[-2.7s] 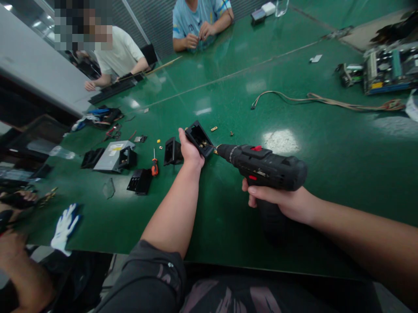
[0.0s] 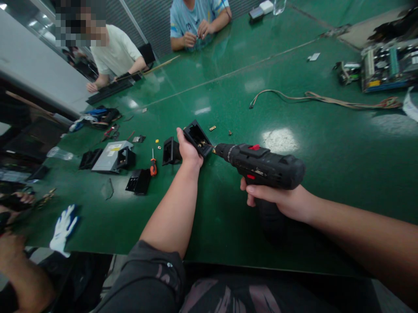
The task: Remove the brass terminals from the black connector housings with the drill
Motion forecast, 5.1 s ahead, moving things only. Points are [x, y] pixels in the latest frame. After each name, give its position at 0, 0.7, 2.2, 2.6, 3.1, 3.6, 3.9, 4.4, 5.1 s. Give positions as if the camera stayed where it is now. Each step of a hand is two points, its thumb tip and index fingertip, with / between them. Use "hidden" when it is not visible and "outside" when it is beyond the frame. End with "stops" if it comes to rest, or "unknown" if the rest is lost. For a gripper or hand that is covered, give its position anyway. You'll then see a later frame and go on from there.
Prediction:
right hand: [239, 194]/[245, 191] [237, 193]/[247, 193] [243, 194]/[241, 181] [244, 192]/[246, 186] [243, 194]/[246, 192] [244, 195]/[246, 190] [243, 193]/[245, 191] [244, 194]/[244, 188] [243, 194]/[244, 188]

